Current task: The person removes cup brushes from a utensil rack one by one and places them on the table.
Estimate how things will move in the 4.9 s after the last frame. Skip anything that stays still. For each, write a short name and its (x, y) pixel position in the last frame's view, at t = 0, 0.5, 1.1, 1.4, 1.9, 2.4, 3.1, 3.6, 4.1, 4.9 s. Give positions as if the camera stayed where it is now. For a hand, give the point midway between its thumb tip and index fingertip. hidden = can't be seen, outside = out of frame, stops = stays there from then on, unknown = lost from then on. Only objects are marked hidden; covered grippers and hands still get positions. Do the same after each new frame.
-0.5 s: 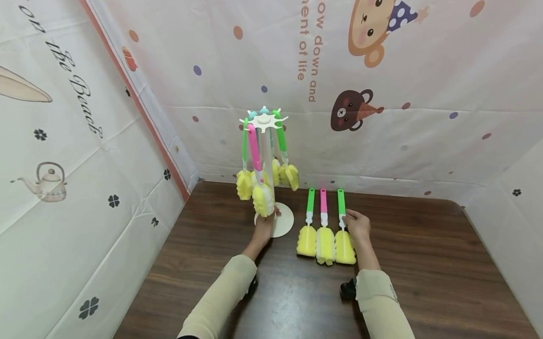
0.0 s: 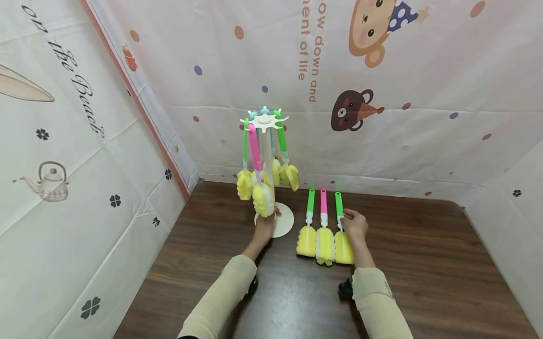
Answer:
green-handled sponge cup brush: (285, 156) (285, 156) (285, 156) (285, 156) (285, 156) (285, 156) (285, 158) (286, 159) (288, 158) (296, 154)
right hand: (347, 216) (342, 206) (319, 186) (309, 176) (290, 156) (286, 148) (285, 150) (286, 152) (288, 149) (296, 145)

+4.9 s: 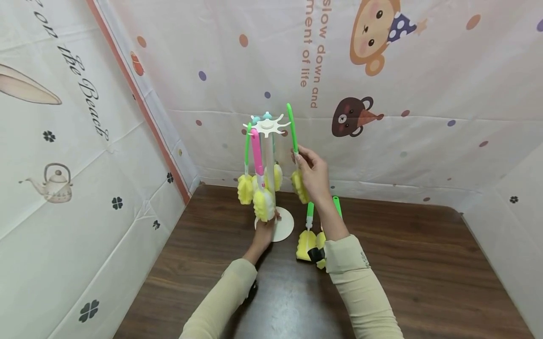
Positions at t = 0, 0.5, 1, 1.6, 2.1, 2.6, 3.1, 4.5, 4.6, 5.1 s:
green-handled sponge cup brush: (297, 158) (316, 166) (337, 181) (356, 200) (364, 214) (367, 222) (366, 225) (355, 232) stops
right hand: (298, 149) (318, 159) (340, 172) (359, 192) (368, 204) (372, 211) (369, 214) (359, 221) (359, 221) (356, 217)

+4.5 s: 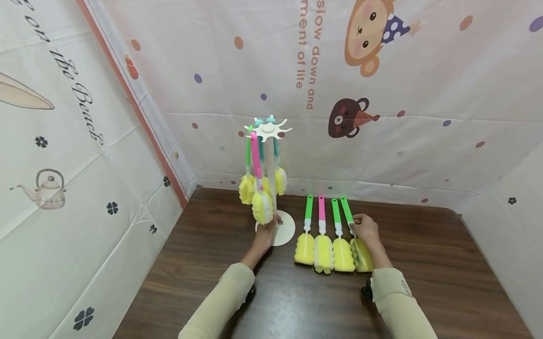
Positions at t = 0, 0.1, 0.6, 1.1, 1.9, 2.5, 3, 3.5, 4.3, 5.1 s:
left hand: (280, 218) (280, 218) (280, 217) (275, 216) (240, 221) (252, 196) (256, 181) (262, 175) stops
right hand: (357, 222) (357, 222) (355, 218) (334, 216) (279, 215) (272, 211) (272, 215) (272, 216) (276, 217) (278, 218)

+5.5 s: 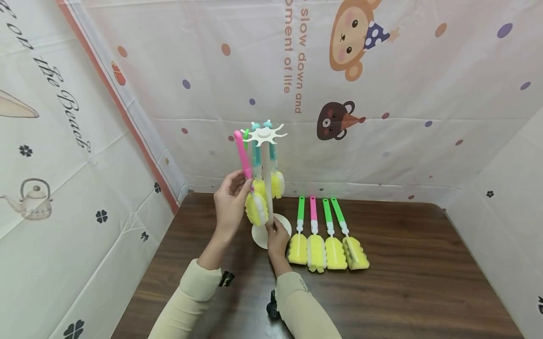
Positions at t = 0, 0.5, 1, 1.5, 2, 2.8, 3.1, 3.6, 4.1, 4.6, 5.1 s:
pink-handled sponge cup brush: (249, 181) (237, 192) (232, 205) (225, 219) (225, 221) (239, 225) (242, 226) (246, 225) stops
left hand: (251, 176) (239, 186) (231, 197) (225, 209) (224, 210) (241, 213) (243, 216) (247, 216) (249, 217) (249, 217) (244, 212)

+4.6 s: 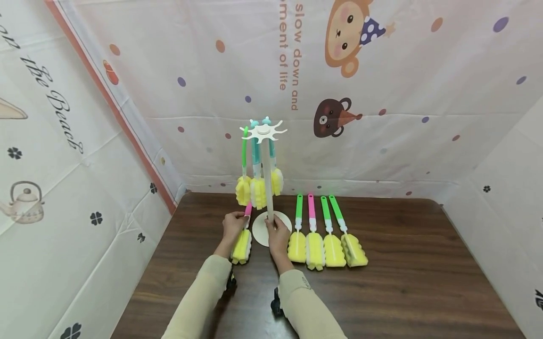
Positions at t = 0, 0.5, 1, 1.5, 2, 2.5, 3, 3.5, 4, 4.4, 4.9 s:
green-handled sponge cup brush: (244, 168) (244, 168) (244, 168) (244, 168) (244, 168) (243, 167) (243, 167) (243, 169) (240, 169) (236, 167) (230, 172)
left hand: (247, 216) (241, 211) (231, 192) (235, 174) (242, 163) (245, 159) (247, 158) (245, 161) (242, 160) (237, 157) (231, 161)

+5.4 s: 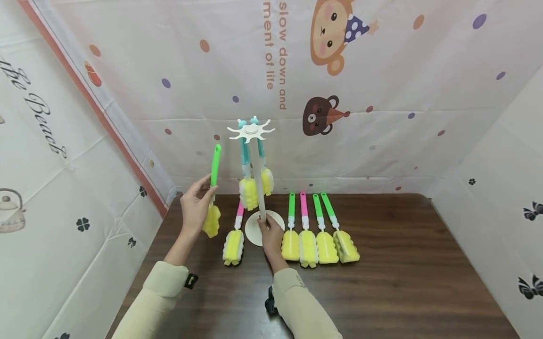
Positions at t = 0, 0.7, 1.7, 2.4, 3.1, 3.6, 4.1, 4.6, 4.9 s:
green-handled sponge cup brush: (213, 190) (206, 203) (209, 217) (214, 219) (219, 224) (224, 224) stops
left hand: (214, 180) (209, 193) (211, 204) (214, 206) (219, 211) (224, 212) (226, 214) (228, 212) (227, 208)

